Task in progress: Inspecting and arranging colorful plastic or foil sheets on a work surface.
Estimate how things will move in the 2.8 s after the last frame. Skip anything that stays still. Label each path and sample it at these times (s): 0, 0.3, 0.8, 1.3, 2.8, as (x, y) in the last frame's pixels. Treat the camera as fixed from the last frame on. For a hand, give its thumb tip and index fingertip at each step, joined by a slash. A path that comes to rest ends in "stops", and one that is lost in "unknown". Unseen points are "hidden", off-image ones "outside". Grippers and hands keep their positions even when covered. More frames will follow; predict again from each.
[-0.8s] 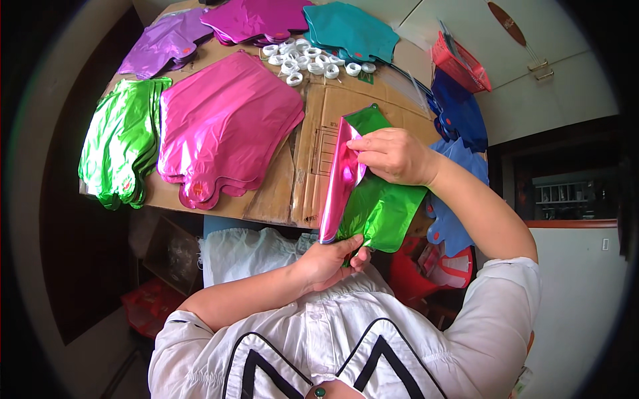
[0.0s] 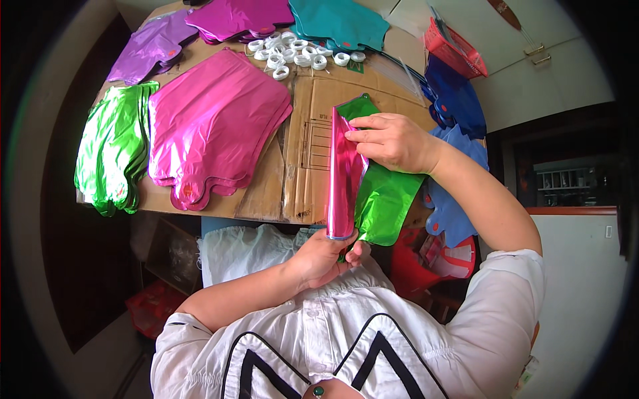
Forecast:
stack of green and pink foil balloons: (367, 180) (368, 177) (368, 179) (364, 175) (372, 164)
left hand: (356, 229)/(354, 237) (357, 228)/(355, 237) (316, 242)/(303, 232) (326, 191)/(347, 140) (341, 203)/(351, 124)
right hand: (369, 152)/(364, 147) (369, 151)/(362, 147) (367, 152)/(362, 148) (364, 153)/(362, 150) (407, 152)/(407, 159)

